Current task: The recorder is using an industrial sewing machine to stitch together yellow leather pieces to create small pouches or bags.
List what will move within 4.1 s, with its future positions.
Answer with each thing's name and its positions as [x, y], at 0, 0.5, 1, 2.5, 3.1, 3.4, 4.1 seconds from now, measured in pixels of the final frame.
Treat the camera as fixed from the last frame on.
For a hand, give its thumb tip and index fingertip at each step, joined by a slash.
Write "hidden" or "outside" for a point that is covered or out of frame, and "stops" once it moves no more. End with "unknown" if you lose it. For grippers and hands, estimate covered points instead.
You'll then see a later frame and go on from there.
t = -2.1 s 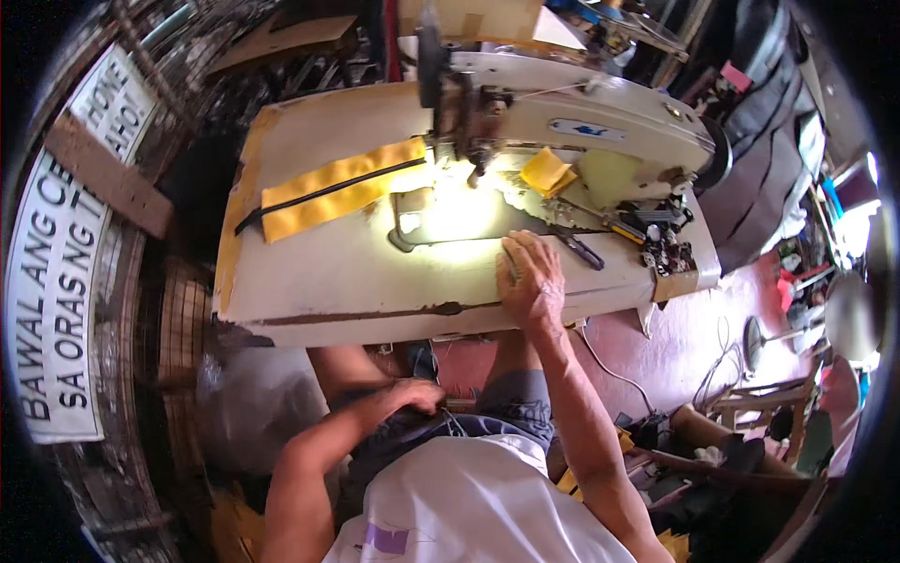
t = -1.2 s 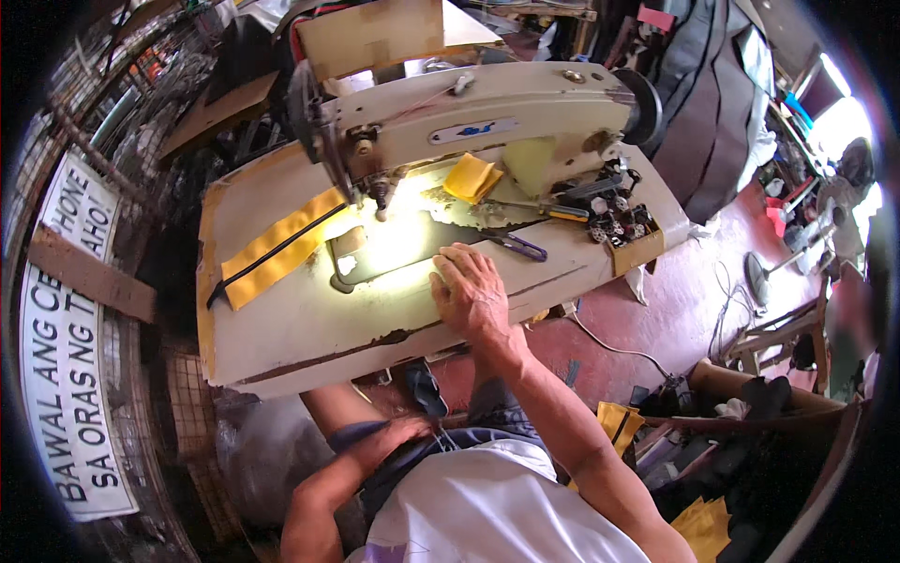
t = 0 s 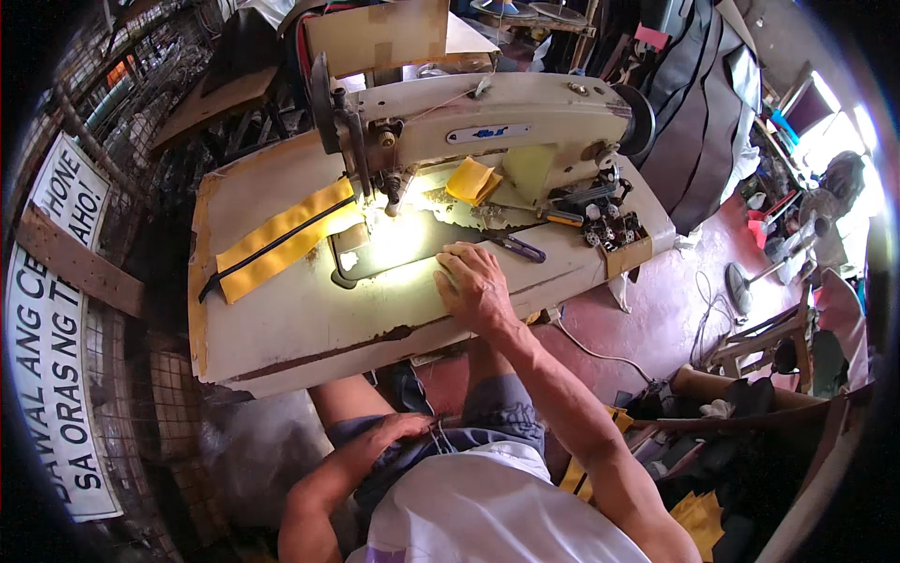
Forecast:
small yellow leather piece: [470, 179] [472, 184] [450, 198] [396, 276] [394, 278] stops
left hand: [420, 444]/[442, 424] [336, 313]/[332, 281] [307, 256]/[288, 218] [392, 288]/[390, 267] [394, 291]/[387, 272] [392, 293]/[387, 271] [391, 298]/[391, 271]
right hand: [442, 274]/[444, 257] [483, 171]/[507, 177] [463, 190]/[470, 194] [410, 282]/[410, 267] [415, 286]/[403, 264] [415, 295]/[403, 265] [417, 295]/[399, 266]

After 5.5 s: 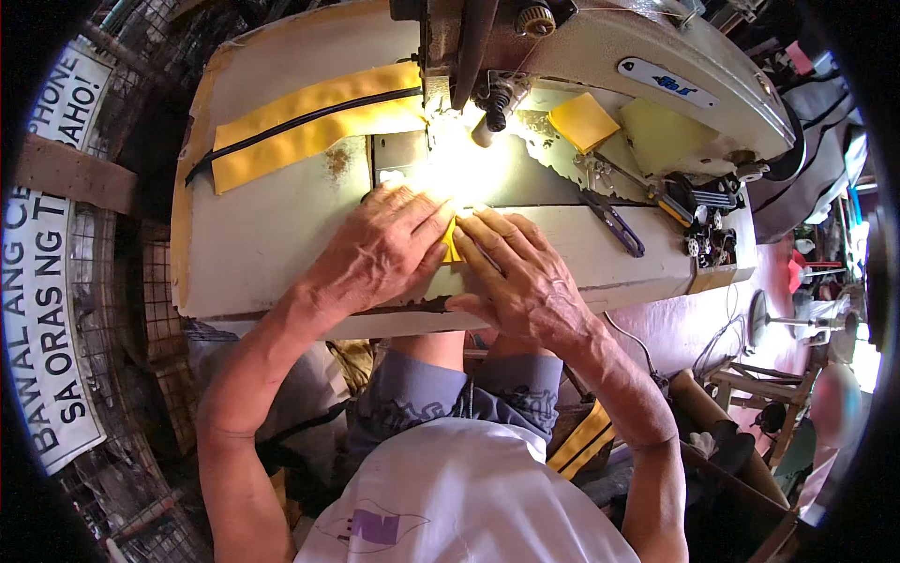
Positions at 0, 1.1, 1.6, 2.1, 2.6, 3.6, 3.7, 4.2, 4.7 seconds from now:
small yellow leather piece: [451, 229] [427, 192] [428, 191] [428, 183] [423, 181] [427, 177] [429, 178] [428, 178] [424, 156]
left hand: [441, 242]/[451, 205] [415, 206]/[426, 171] [412, 206]/[425, 170] [414, 202]/[426, 164] [412, 195]/[424, 163] [416, 200]/[429, 175] [414, 200]/[428, 177] [407, 223]/[426, 197] [403, 211]/[417, 175]
right hand: [456, 302]/[464, 233] [432, 265]/[442, 193] [428, 269]/[438, 193] [420, 263]/[436, 186] [425, 265]/[437, 189] [425, 275]/[439, 211] [425, 273]/[439, 210] [422, 278]/[433, 210] [413, 259]/[437, 197]

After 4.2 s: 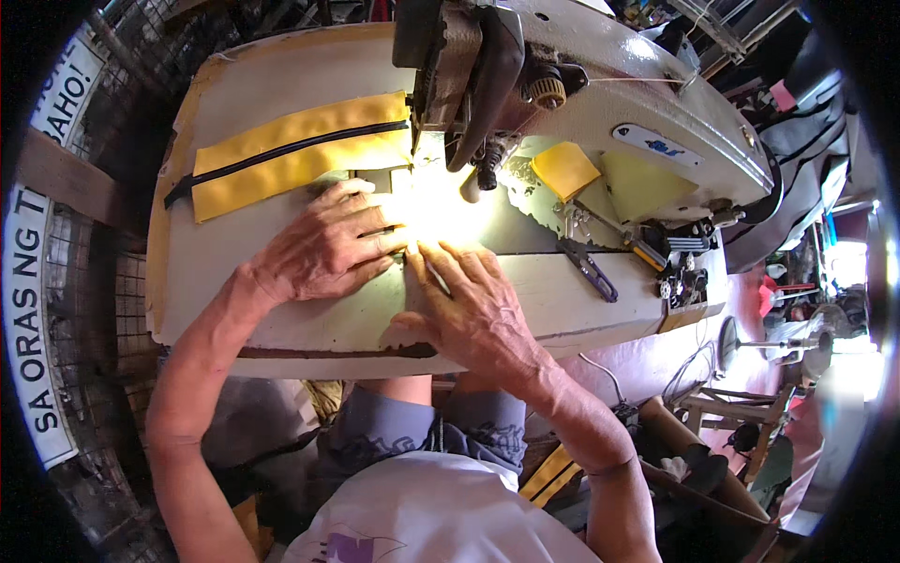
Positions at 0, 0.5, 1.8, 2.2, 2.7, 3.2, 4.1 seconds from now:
yellow leather panel with black zipper: [300, 146] [300, 146] [300, 146] [266, 140] [253, 154] stops
small yellow leather piece: [412, 218] [410, 195] [402, 147] [386, 167] [393, 192] [397, 181] [401, 168]
black sewing machine handwheel: [769, 190] [769, 190] [778, 193] [780, 196] [770, 177] [770, 177] [800, 200]
left hand: [388, 263]/[409, 238] [386, 252]/[401, 214] [394, 209]/[407, 184] [414, 240]/[403, 195] [411, 245]/[406, 202] [409, 238]/[407, 210] [411, 225]/[418, 188]
right hand: [402, 320]/[416, 253] [394, 301]/[421, 239] [756, 148]/[754, 141] [793, 182]/[793, 176] [428, 264]/[423, 219] [426, 259]/[423, 204] [800, 159]/[792, 150]

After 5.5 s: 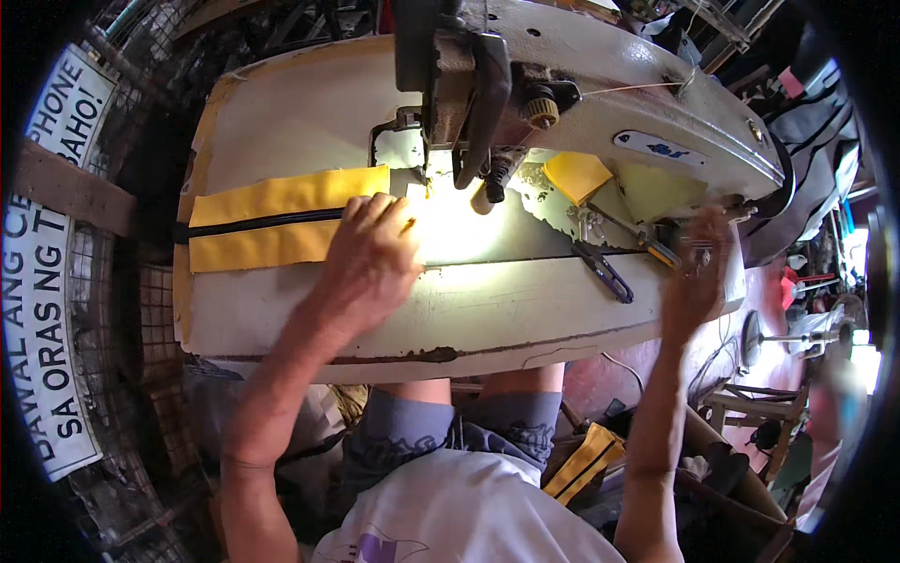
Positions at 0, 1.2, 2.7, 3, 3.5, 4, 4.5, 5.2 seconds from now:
yellow leather panel with black zipper: [288, 218] [293, 225] [293, 225] [293, 225] [293, 225] [288, 224] [278, 253] [266, 229]
small yellow leather piece: [416, 214] [418, 233] [421, 202] [416, 183] [419, 162] stops
purple-handled thread snips: [605, 273] [605, 273] [605, 273] [605, 273] [605, 273] [601, 264] [441, 210] [577, 258]
left hand: [421, 253]/[417, 231] [411, 261]/[431, 242] [402, 252]/[427, 239] [401, 239]/[420, 220] [409, 218]/[420, 203] [351, 190]/[340, 138] [342, 187]/[336, 163] [301, 154]/[291, 130]
right hand: [692, 243]/[710, 226] [452, 306]/[443, 264] [443, 286]/[447, 250] [437, 272]/[446, 233] [636, 279]/[646, 248] [617, 286]/[616, 261] [438, 224]/[454, 207] [563, 263]/[576, 252]

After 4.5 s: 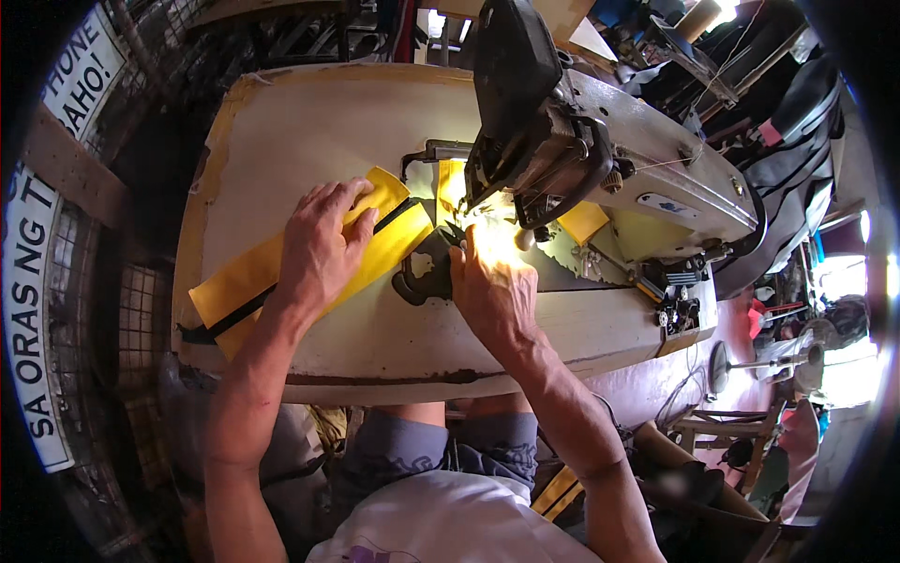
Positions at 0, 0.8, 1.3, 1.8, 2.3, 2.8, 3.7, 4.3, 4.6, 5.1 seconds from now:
yellow leather panel with black zipper: [309, 267] [300, 241] [267, 235] [308, 289] [613, 445] [551, 492] [567, 494] stops
purple-handled thread snips: [458, 241] [578, 291] [609, 308] stops
left hand: [370, 209]/[367, 184] [332, 170]/[324, 144] [300, 251]/[274, 204] [329, 340]/[317, 309] [449, 443]/[466, 420] [391, 401]/[391, 395] [392, 388]/[392, 393] [351, 344]/[354, 346] [352, 355]/[355, 356] [412, 416]/[415, 417]
right hand: [454, 253]/[469, 239] [563, 294]/[575, 285] [603, 302]/[617, 280] [474, 433]/[478, 400] [595, 476]/[602, 456] [556, 494]/[559, 491] [576, 364]/[590, 348] [534, 294]/[540, 279] [537, 295]/[541, 281] [554, 275]/[561, 262]

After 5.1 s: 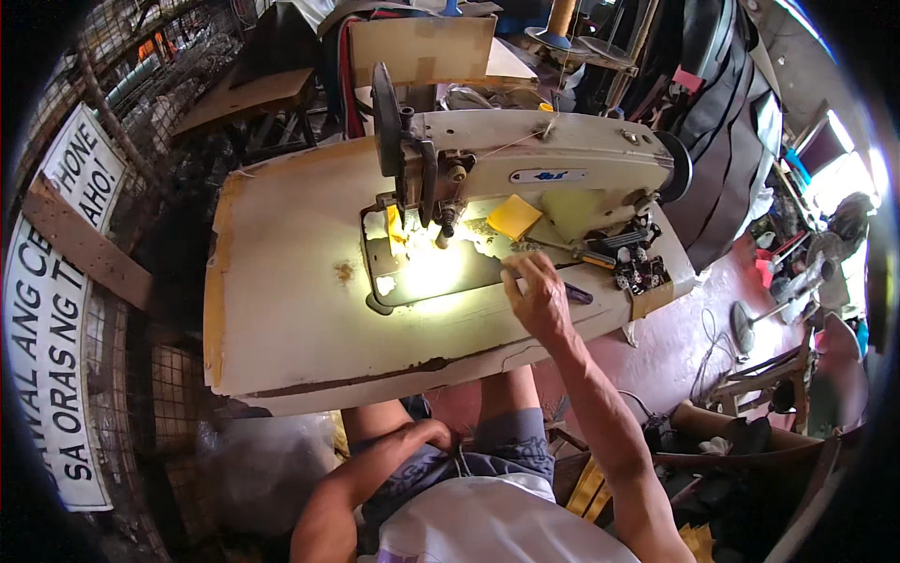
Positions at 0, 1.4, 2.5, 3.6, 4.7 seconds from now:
small yellow leather piece: [513, 217] [510, 215] [403, 308] stops
left hand: [438, 445]/[441, 446] [436, 428]/[444, 411] [393, 294]/[391, 284] [402, 309]/[395, 304] [399, 308]/[400, 291]
right hand: [508, 275]/[511, 262] [514, 216]/[517, 206] [435, 330]/[430, 313] [415, 366]/[412, 325] [407, 372]/[408, 331]

